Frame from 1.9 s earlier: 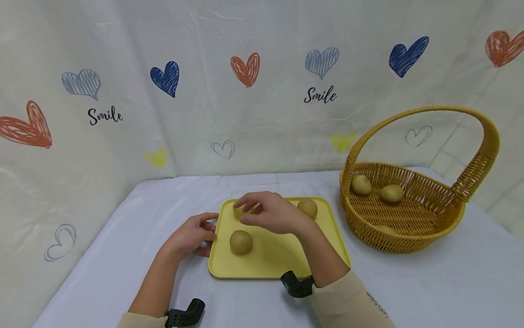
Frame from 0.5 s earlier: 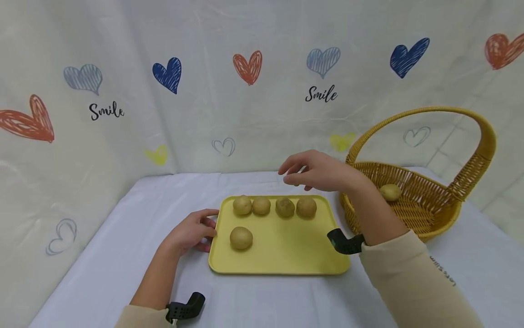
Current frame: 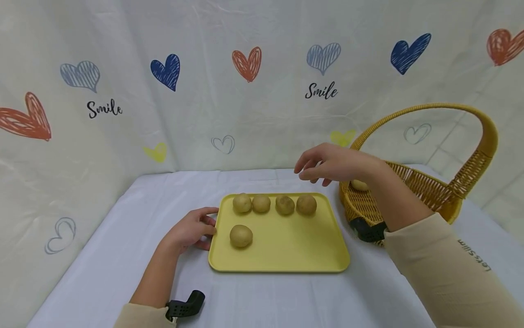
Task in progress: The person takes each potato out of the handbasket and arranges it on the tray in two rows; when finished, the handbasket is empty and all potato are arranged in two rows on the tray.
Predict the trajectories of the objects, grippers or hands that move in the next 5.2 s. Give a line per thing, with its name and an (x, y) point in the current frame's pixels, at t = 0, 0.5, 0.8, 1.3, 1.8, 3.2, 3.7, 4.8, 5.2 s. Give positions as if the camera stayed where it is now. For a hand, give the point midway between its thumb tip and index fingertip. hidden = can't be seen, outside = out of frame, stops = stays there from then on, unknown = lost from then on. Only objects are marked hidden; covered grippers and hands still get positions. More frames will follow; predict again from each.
yellow-brown potato: (382, 226) (382, 226) (382, 226) (382, 226) (382, 226) (382, 226) (382, 226) (378, 203) (372, 194)
right hand: (305, 176) (319, 183) (331, 187) (354, 195) (366, 201) (375, 225) (375, 222) (377, 198) (372, 188)

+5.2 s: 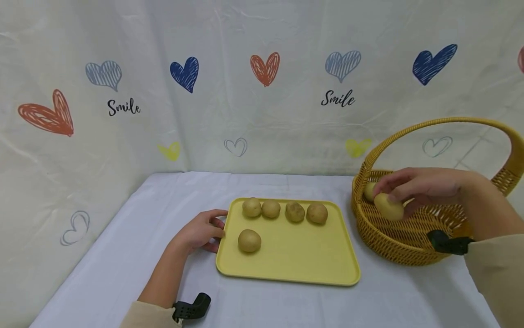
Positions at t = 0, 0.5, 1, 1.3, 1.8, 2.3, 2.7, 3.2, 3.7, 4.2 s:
yellow-brown potato: (389, 206) (387, 198) (371, 194) (362, 196) (341, 200) (324, 205) (307, 211) (297, 218) (289, 228) (281, 239)
right hand: (389, 199) (389, 189) (377, 185) (369, 185) (351, 190) (332, 197) (314, 204) (301, 213) (290, 224) (281, 236)

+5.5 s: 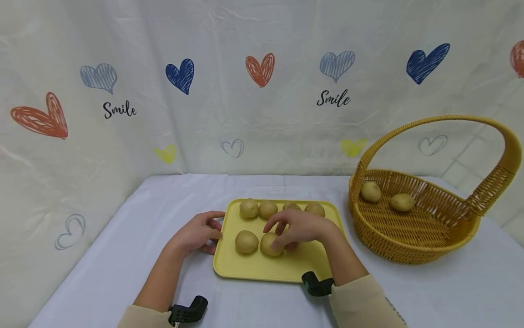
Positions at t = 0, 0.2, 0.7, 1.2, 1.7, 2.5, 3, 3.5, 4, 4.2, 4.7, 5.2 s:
right hand: (277, 243) (277, 241) (279, 238) (278, 242) (276, 241) (279, 238) (282, 229) (283, 215) (296, 205) (303, 199) (318, 191) (337, 192)

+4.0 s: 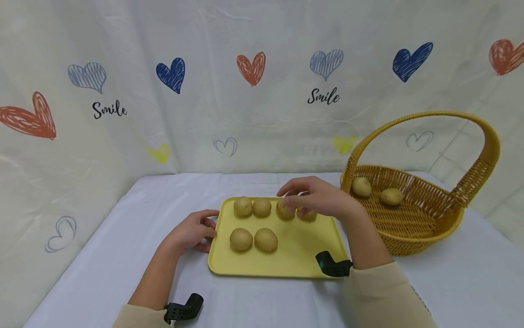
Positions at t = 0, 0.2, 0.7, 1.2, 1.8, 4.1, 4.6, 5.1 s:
yellow-brown potato: (391, 197) (391, 197) (391, 197) (391, 197) (391, 197) hidden hidden (383, 189)
right hand: (289, 201) (295, 195) (310, 187) (328, 187) (354, 193) unknown

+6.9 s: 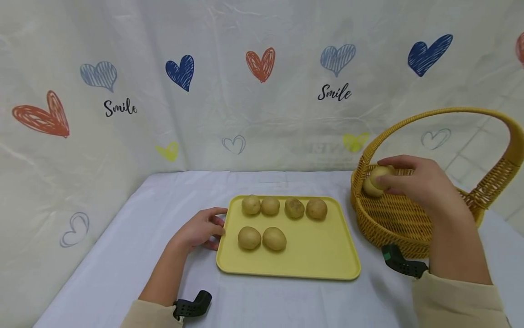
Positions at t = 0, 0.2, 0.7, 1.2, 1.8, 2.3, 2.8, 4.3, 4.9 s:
yellow-brown potato: (382, 178) (383, 179) (380, 181) (364, 184) (343, 191) (323, 203) (311, 217) (300, 240) (298, 240)
right hand: (384, 170) (386, 171) (383, 174) (371, 179) (346, 189) (326, 202) (311, 217) (303, 243) (301, 239)

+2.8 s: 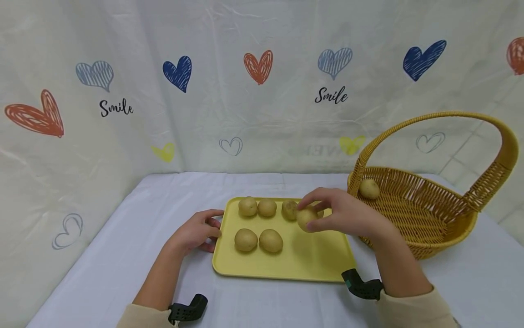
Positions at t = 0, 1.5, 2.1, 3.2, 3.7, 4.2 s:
yellow-brown potato: (309, 219) (297, 242) stops
right hand: (309, 219) (300, 245) (298, 241) (298, 221) (301, 215) (307, 208)

